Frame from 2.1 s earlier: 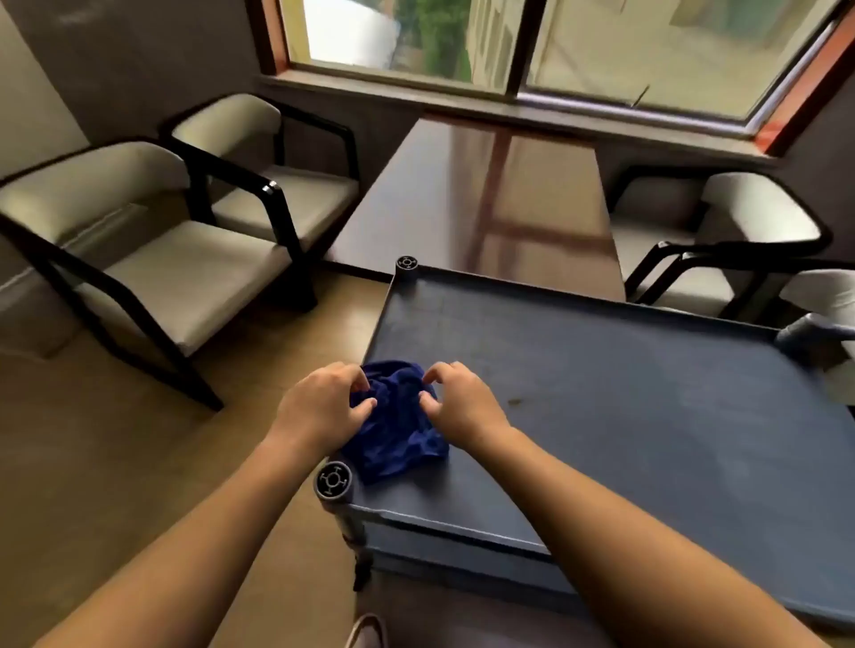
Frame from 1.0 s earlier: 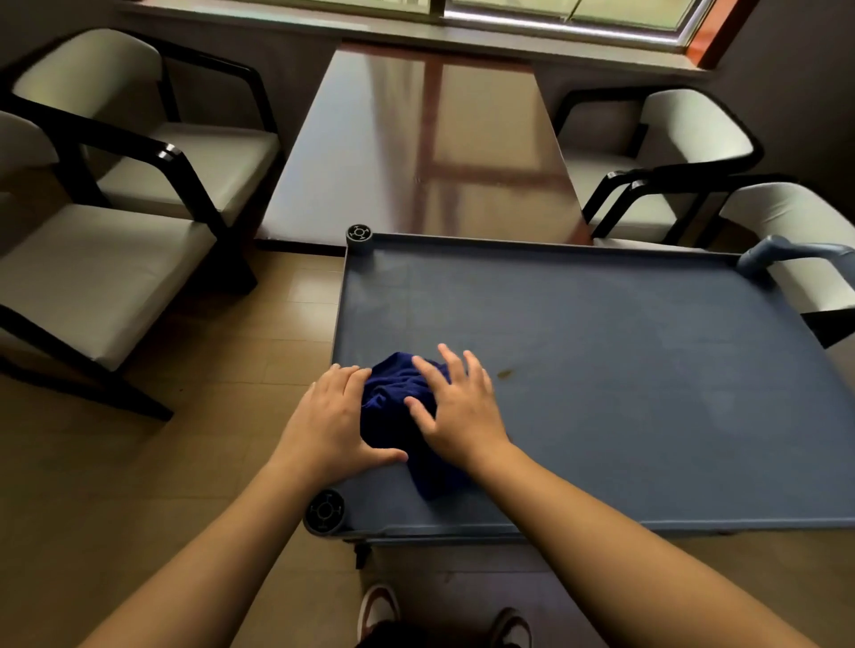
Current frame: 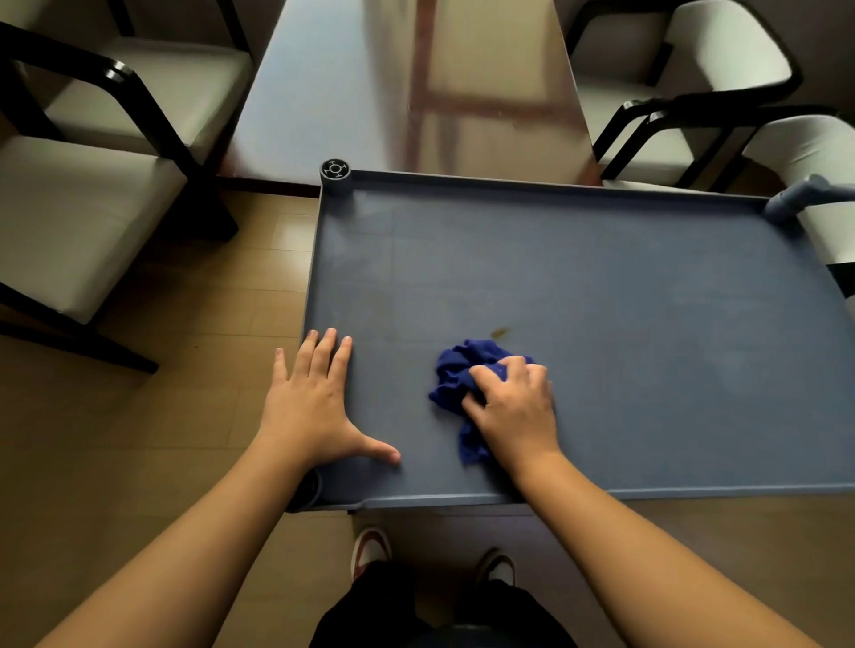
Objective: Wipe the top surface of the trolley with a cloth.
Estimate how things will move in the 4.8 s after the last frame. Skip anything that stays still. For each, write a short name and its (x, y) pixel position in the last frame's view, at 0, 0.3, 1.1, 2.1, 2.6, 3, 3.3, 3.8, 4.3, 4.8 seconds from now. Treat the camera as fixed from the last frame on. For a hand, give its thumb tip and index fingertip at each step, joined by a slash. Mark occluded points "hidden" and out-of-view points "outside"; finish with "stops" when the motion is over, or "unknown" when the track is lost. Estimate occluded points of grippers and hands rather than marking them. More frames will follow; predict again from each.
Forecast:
blue cloth: (478, 390) (643, 410) (429, 323) (650, 341) (495, 271) (400, 256) (425, 235) (650, 263) (499, 284) (438, 402)
left hand: (402, 452)/(343, 331) (404, 451)/(345, 332) (408, 404)/(340, 287) (408, 400)/(351, 286) (402, 346)/(341, 255) (399, 346)/(344, 261) (401, 342)/(346, 257) (402, 341)/(345, 259) (411, 383)/(361, 280) (396, 464)/(347, 335)
right hand: (483, 402)/(491, 388) (639, 419)/(652, 402) (412, 305)/(420, 277) (649, 333)/(660, 333) (490, 245)/(494, 234) (355, 253)/(356, 231) (404, 234)/(406, 221) (642, 258)/(650, 246) (484, 268)/(489, 246) (416, 445)/(414, 430)

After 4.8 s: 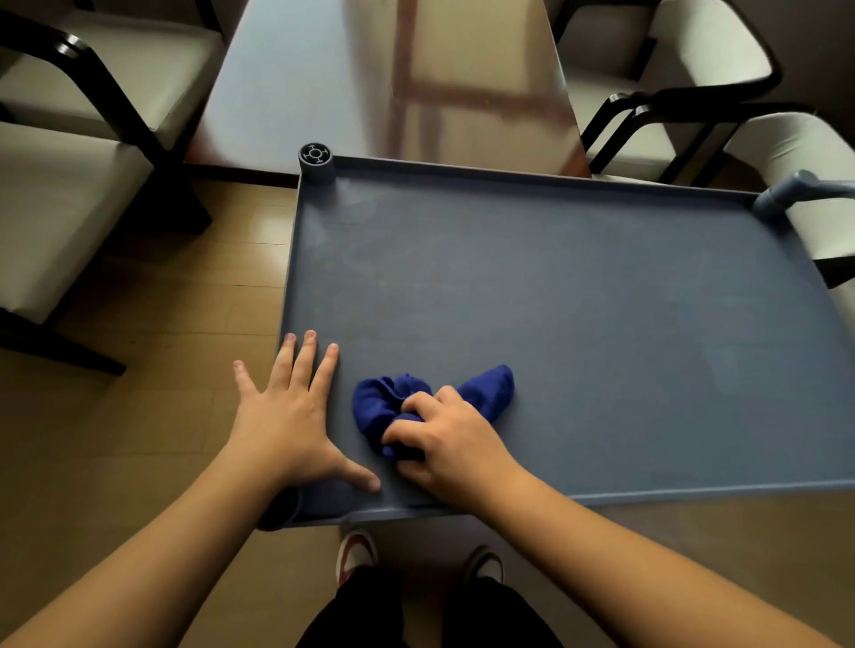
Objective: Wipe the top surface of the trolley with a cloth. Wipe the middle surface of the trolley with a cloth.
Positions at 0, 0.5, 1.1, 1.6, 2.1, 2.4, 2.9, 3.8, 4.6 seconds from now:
blue cloth: (427, 409) (636, 428) (641, 442) (635, 625) (472, 513) (417, 452) (391, 440) (537, 445) (372, 416)
left hand: (384, 479)/(329, 337) (381, 479)/(331, 337) (439, 497)/(376, 421) (411, 616)/(397, 582) (401, 503)/(378, 440) (406, 500)/(351, 421) (408, 503)/(352, 428) (412, 504)/(363, 426) (411, 489)/(354, 416)
right hand: (404, 457)/(402, 440) (622, 469)/(615, 446) (627, 470)/(626, 421) (661, 604)/(641, 577) (487, 494)/(489, 478) (406, 437)/(405, 423) (372, 451)/(379, 431) (531, 436)/(544, 429) (354, 424)/(354, 406)

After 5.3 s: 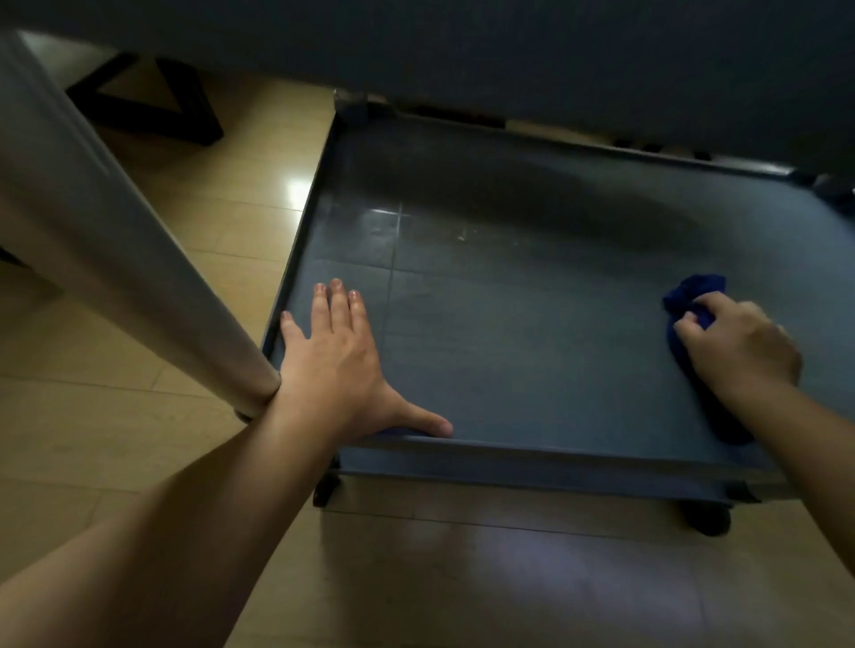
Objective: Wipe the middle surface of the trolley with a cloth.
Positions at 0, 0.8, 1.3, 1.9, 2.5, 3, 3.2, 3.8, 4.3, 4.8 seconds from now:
blue cloth: (701, 341) (403, 262) (428, 230) (681, 272) (462, 204) (590, 217) (647, 236) (416, 201) (455, 195) (673, 247)
left hand: (451, 423)/(351, 282) (454, 333)/(355, 227) (462, 334)/(355, 232) (470, 331)/(365, 231) (466, 334)/(372, 231) (466, 338)/(375, 229) (468, 339)/(373, 233) (467, 337)/(373, 234) (467, 342)/(375, 234) (468, 350)/(385, 241)
right hand: (686, 315)/(701, 311) (384, 244)/(378, 218) (427, 234)/(428, 220) (681, 213)/(682, 207) (390, 200)/(391, 181) (587, 181)/(586, 178) (649, 188)/(651, 187) (394, 188)/(410, 168) (444, 198)/(454, 185) (664, 240)/(684, 233)

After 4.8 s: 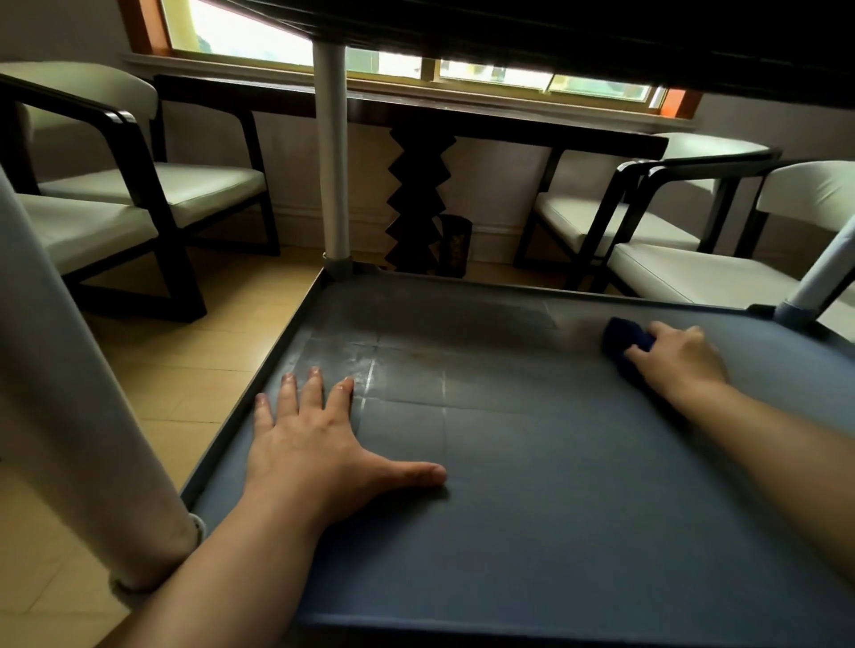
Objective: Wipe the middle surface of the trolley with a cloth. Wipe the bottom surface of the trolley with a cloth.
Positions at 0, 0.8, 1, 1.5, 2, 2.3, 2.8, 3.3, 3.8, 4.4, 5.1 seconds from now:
blue cloth: (636, 355) (390, 410) (400, 506) (673, 574) outside (483, 630) (410, 601) (502, 576) (618, 611) (398, 535) (597, 556)
left hand: (439, 469)/(344, 364) outside/(338, 420) outside/(335, 433) (454, 634)/(370, 449) outside outside/(373, 558) outside/(360, 575) outside/(369, 574) outside/(369, 556) (419, 644)/(352, 536) (422, 645)/(354, 536)
right hand: (624, 349)/(641, 343) (376, 413)/(379, 399) (394, 523)/(384, 503) (693, 571)/(659, 513) outside (461, 589)/(470, 581) (373, 615)/(391, 587) (496, 583)/(509, 575) (605, 569)/(616, 565) (372, 543)/(382, 521) (586, 543)/(601, 531)

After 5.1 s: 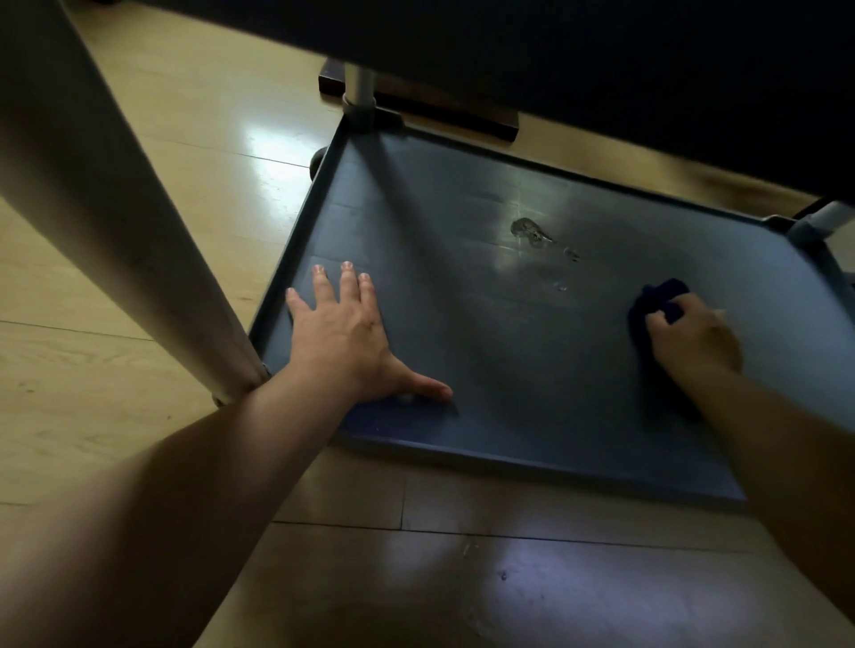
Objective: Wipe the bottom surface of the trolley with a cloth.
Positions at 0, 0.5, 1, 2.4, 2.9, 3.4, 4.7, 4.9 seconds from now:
blue cloth: (663, 331) (462, 218) (465, 226) (404, 398) (641, 435) (484, 332) (497, 339) (458, 360)
left hand: (453, 384)/(361, 267) (443, 371)/(374, 257) (441, 368)/(373, 256) (350, 458)/(349, 314) (399, 463)/(378, 291) (431, 460)/(386, 308) (438, 456)/(390, 311) (448, 419)/(418, 288)
right hand: (656, 315)/(674, 307) (464, 190)/(480, 176) (470, 228)/(472, 216) (394, 432)/(374, 413) (652, 440)/(639, 427) (454, 349)/(443, 338) (482, 373)/(494, 325) (477, 397)/(477, 342)

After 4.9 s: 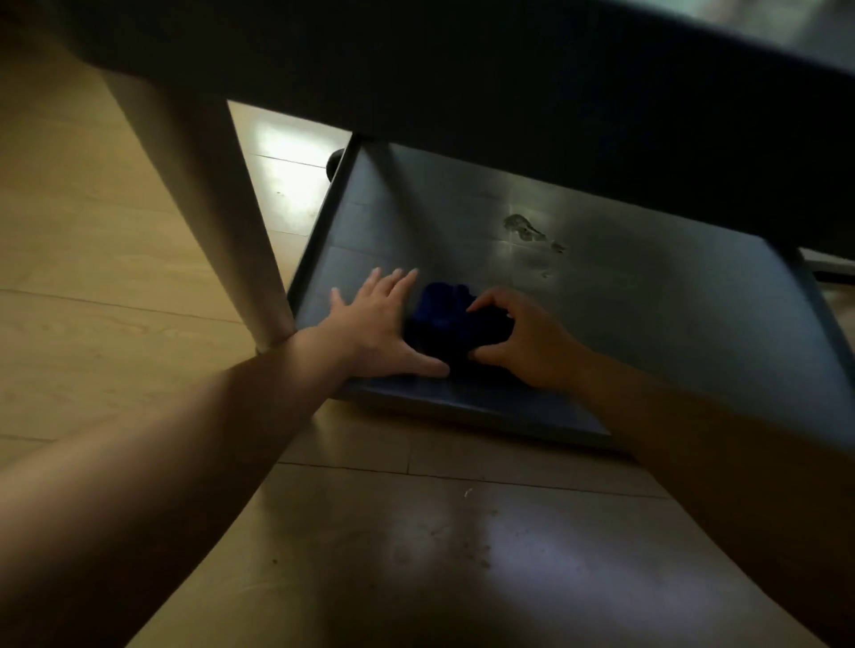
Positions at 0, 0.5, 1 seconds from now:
blue cloth: (454, 327) (463, 348) hidden
left hand: (446, 375)/(421, 270) (407, 365)/(420, 358) unknown
right hand: (470, 358)/(470, 312) (456, 387)/(477, 256) unknown

